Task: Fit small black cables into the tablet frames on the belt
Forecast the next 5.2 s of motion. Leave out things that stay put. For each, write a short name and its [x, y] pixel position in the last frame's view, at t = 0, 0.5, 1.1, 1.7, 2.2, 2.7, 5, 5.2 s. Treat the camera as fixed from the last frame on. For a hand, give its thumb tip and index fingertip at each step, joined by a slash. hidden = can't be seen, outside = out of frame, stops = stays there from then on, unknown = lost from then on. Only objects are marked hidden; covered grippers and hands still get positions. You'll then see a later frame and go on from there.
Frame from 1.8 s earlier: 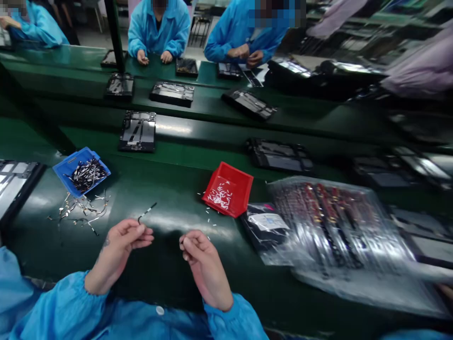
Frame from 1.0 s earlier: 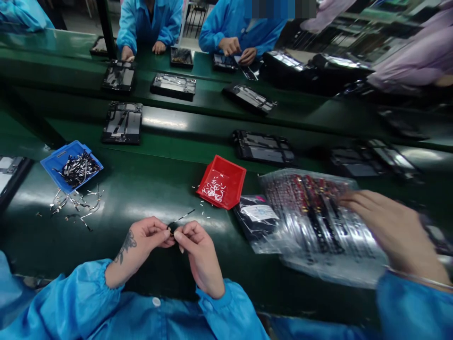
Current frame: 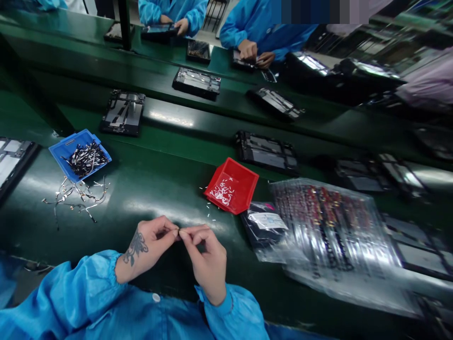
small black flex cable: [178, 231] [183, 212] [213, 214] [261, 190] [246, 187] [244, 181] [263, 212] [256, 225]
black tablet frame with silver panels: [267, 152] [267, 152] [267, 152] [267, 152] [267, 152] [267, 152] hidden [179, 144]
left hand: [177, 231]/[176, 236] [181, 233]/[175, 228] [205, 233]/[197, 220] [257, 195]/[254, 194] [238, 191]/[245, 196] [243, 186]/[244, 193] unknown
right hand: [184, 234]/[194, 249] [185, 229]/[192, 235] [222, 215]/[212, 207] [271, 193]/[265, 187] [250, 190]/[247, 198] [248, 179]/[243, 186] [273, 212]/[250, 215] [264, 226]/[244, 229]

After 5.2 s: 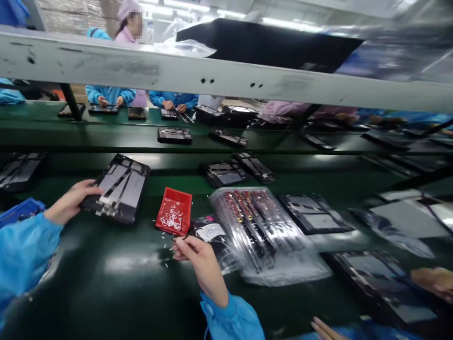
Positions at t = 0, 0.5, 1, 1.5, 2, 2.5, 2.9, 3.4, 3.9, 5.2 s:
small black flex cable: [177, 240] [132, 261] [100, 271] [101, 261] [101, 261] [100, 255] [105, 251] [106, 250] [107, 250] [110, 169]
black tablet frame with silver panels: [119, 188] [117, 268] [114, 262] [114, 262] [114, 262] [114, 262] [114, 262] [114, 262] [114, 262] [118, 169]
left hand: [108, 191]/[104, 186] [99, 293]/[95, 278] [89, 283]/[89, 298] [89, 267]/[94, 262] [93, 268]/[95, 262] [94, 270]/[93, 265] [92, 270]/[105, 260] [92, 270]/[107, 259] [93, 270]/[107, 259] [115, 188]/[116, 177]
right hand: [177, 239]/[175, 247] [121, 269]/[132, 284] [93, 278]/[102, 289] [100, 260]/[105, 271] [105, 260]/[106, 269] [97, 254]/[97, 258] [108, 246]/[107, 249] [108, 246]/[107, 249] [109, 244]/[114, 247] unknown

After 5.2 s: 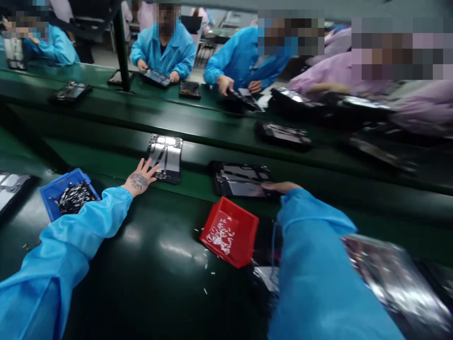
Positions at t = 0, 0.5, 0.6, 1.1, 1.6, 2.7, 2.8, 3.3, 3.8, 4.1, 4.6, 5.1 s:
black tablet frame with silver panels: [164, 158] [133, 162] stops
black tablet frame with silver panels: hidden [234, 176] [227, 182] [176, 235] [147, 262] [147, 258] stops
small black flex cable: hidden hidden [81, 233] [88, 228] [30, 242] [136, 280] [136, 283] [152, 286] [186, 299] [177, 307] [173, 307] [171, 304]
left hand: [155, 177]/[157, 165] [72, 243]/[77, 244] [81, 238]/[85, 238] [85, 232]/[86, 238] [13, 251]/[20, 239] [126, 304]/[121, 293] [128, 307]/[122, 295] [145, 311]/[144, 303] [173, 321]/[165, 310] [169, 313]/[168, 319] [165, 310]/[166, 321] [164, 307]/[164, 320]

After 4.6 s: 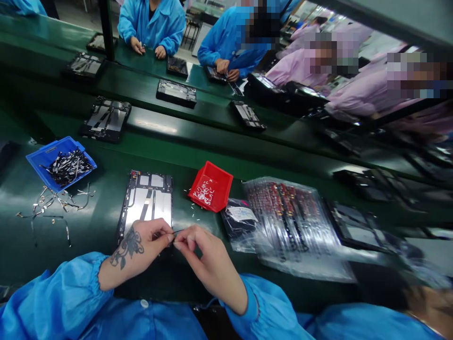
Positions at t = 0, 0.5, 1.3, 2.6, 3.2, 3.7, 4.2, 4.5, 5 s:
small black flex cable: [178, 232] [176, 232] [184, 227] [222, 181] [217, 181] [213, 181] [198, 187] [186, 189] [140, 226]
left hand: [172, 235]/[173, 242] [170, 235]/[171, 243] [178, 237]/[176, 235] [220, 183]/[223, 185] [213, 189]/[217, 191] [212, 187]/[214, 189] [202, 177]/[202, 179] [188, 185]/[186, 178] [137, 225]/[134, 236]
right hand: [181, 241]/[193, 253] [181, 238]/[193, 248] [179, 235]/[195, 241] [227, 186]/[217, 181] [227, 173]/[218, 181] [217, 187]/[209, 186] [205, 189]/[202, 189] [179, 190]/[178, 200] [142, 224]/[148, 233]

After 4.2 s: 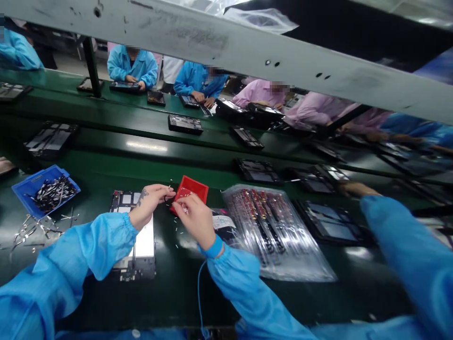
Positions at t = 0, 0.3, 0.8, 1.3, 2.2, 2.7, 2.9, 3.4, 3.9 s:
small black flex cable: [172, 199] [158, 201] [119, 241] [114, 225] [115, 222] [116, 219] [117, 218] [120, 217] [121, 215]
left hand: [173, 189]/[175, 192] [157, 197]/[159, 192] [116, 241]/[114, 253] [104, 225]/[107, 221] [109, 228]/[109, 220] [110, 227]/[108, 222] [108, 228]/[114, 227] [108, 229]/[121, 224] [109, 229]/[122, 224]
right hand: [179, 200]/[177, 201] [152, 202]/[154, 213] [120, 239]/[127, 248] [116, 225]/[121, 231] [117, 223]/[120, 227] [119, 213]/[120, 217] [121, 213]/[122, 215] [120, 213]/[122, 215] [123, 211]/[127, 212]

